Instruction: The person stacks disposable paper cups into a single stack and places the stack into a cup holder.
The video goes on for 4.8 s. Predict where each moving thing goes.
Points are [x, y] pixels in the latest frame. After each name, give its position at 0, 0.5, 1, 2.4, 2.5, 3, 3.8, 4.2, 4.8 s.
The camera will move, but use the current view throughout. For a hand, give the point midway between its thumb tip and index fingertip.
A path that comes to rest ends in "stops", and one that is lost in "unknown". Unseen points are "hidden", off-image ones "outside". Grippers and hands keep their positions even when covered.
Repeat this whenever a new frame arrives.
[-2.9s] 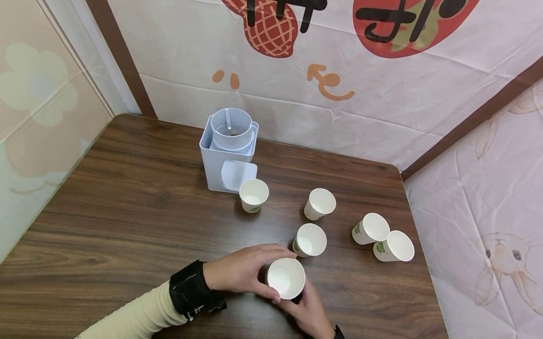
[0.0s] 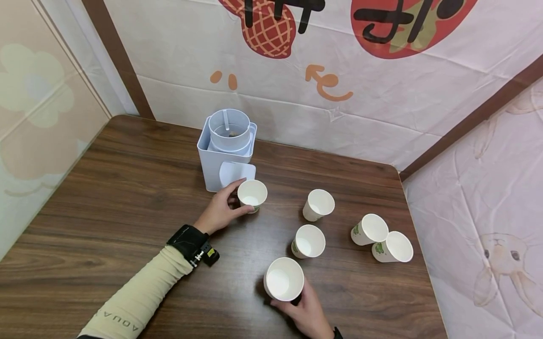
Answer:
white paper cup with green print: [252, 197] [252, 198] [249, 201] [260, 219] [264, 223] [282, 239] [296, 261] [296, 267] [295, 272]
left hand: [238, 194] [239, 195] [237, 197] [246, 214] [250, 217] [268, 233] [284, 257] [284, 262] [283, 267]

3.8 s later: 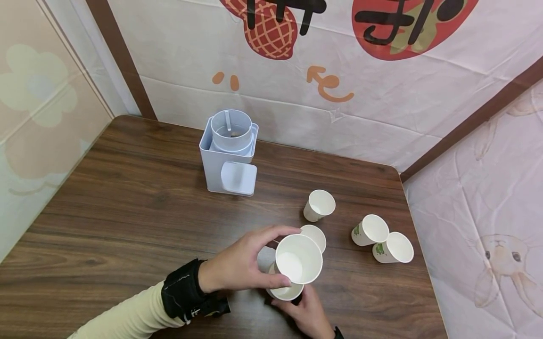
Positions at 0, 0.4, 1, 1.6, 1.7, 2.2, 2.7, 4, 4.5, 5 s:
stack of white paper cups: [283, 287] [283, 289] [280, 286] [283, 282] [283, 282] [284, 281] [285, 281] [280, 273] [276, 270] [276, 269]
white paper cup with green print: [297, 260] [297, 265] [296, 270] [291, 276] [289, 276] [287, 278] [286, 278] [281, 271] [276, 268] [276, 267]
left hand: [285, 255] [285, 261] [284, 266] [279, 273] [279, 274] [275, 275] [273, 275] [266, 272] stops
right hand: [265, 287] [267, 285] [268, 284] [267, 283] [267, 283] [267, 282] [268, 281] [263, 275] [260, 273] [283, 268]

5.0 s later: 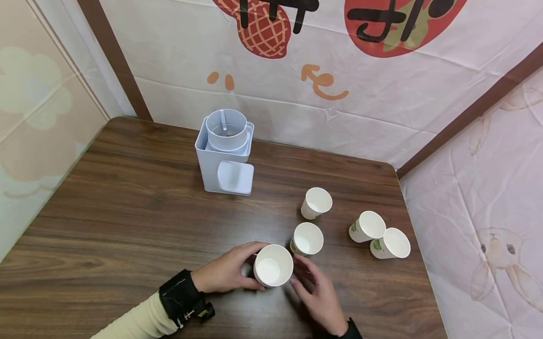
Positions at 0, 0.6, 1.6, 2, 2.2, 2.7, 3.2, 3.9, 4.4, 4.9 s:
white paper cup with green print: [307, 240] [307, 240] [307, 239] [308, 238] [309, 239] [315, 236] [320, 235] [314, 240] [295, 249] [285, 255]
right hand: [281, 266] [316, 245] [299, 238] [300, 238] [302, 238] [310, 234] [314, 234] [310, 239] [290, 249] [279, 255]

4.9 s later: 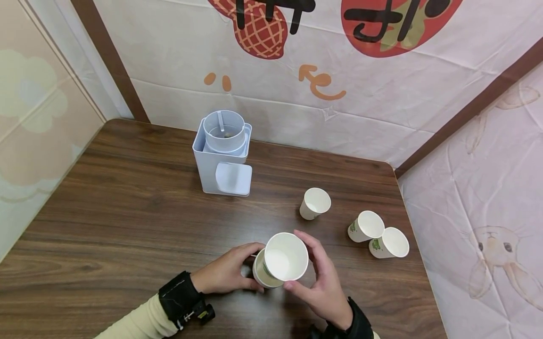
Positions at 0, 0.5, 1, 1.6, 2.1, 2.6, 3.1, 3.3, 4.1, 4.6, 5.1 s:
white paper cup with green print: [284, 257] [280, 260] [277, 263] [275, 265] stops
right hand: [278, 256] [274, 259] [271, 261] [268, 264] [266, 265] [266, 265] [266, 264] [266, 263] [307, 223] [314, 202] [307, 200]

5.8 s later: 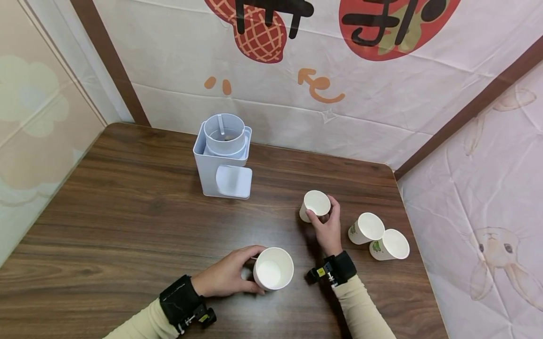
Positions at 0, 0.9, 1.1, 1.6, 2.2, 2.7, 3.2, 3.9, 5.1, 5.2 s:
white paper cup with green print: [316, 206] [316, 208] [315, 208] [313, 210] [307, 226] [297, 245] [286, 258] [281, 264] [275, 266] [275, 267]
right hand: [306, 203] [307, 205] [308, 205] [306, 208] [302, 223] [293, 242] [280, 256] [274, 263] [265, 266] [265, 266]

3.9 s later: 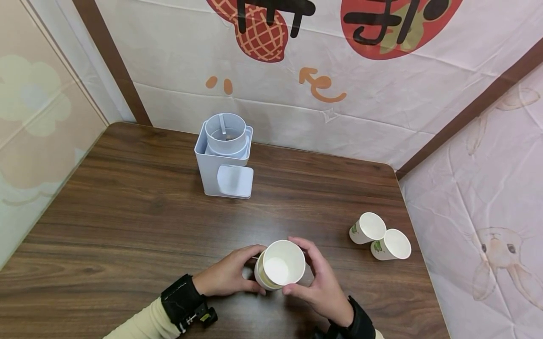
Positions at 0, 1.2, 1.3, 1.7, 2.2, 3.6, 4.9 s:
right hand: [275, 263] [266, 265] [266, 265] [266, 265] [266, 264] [322, 244] [397, 239]

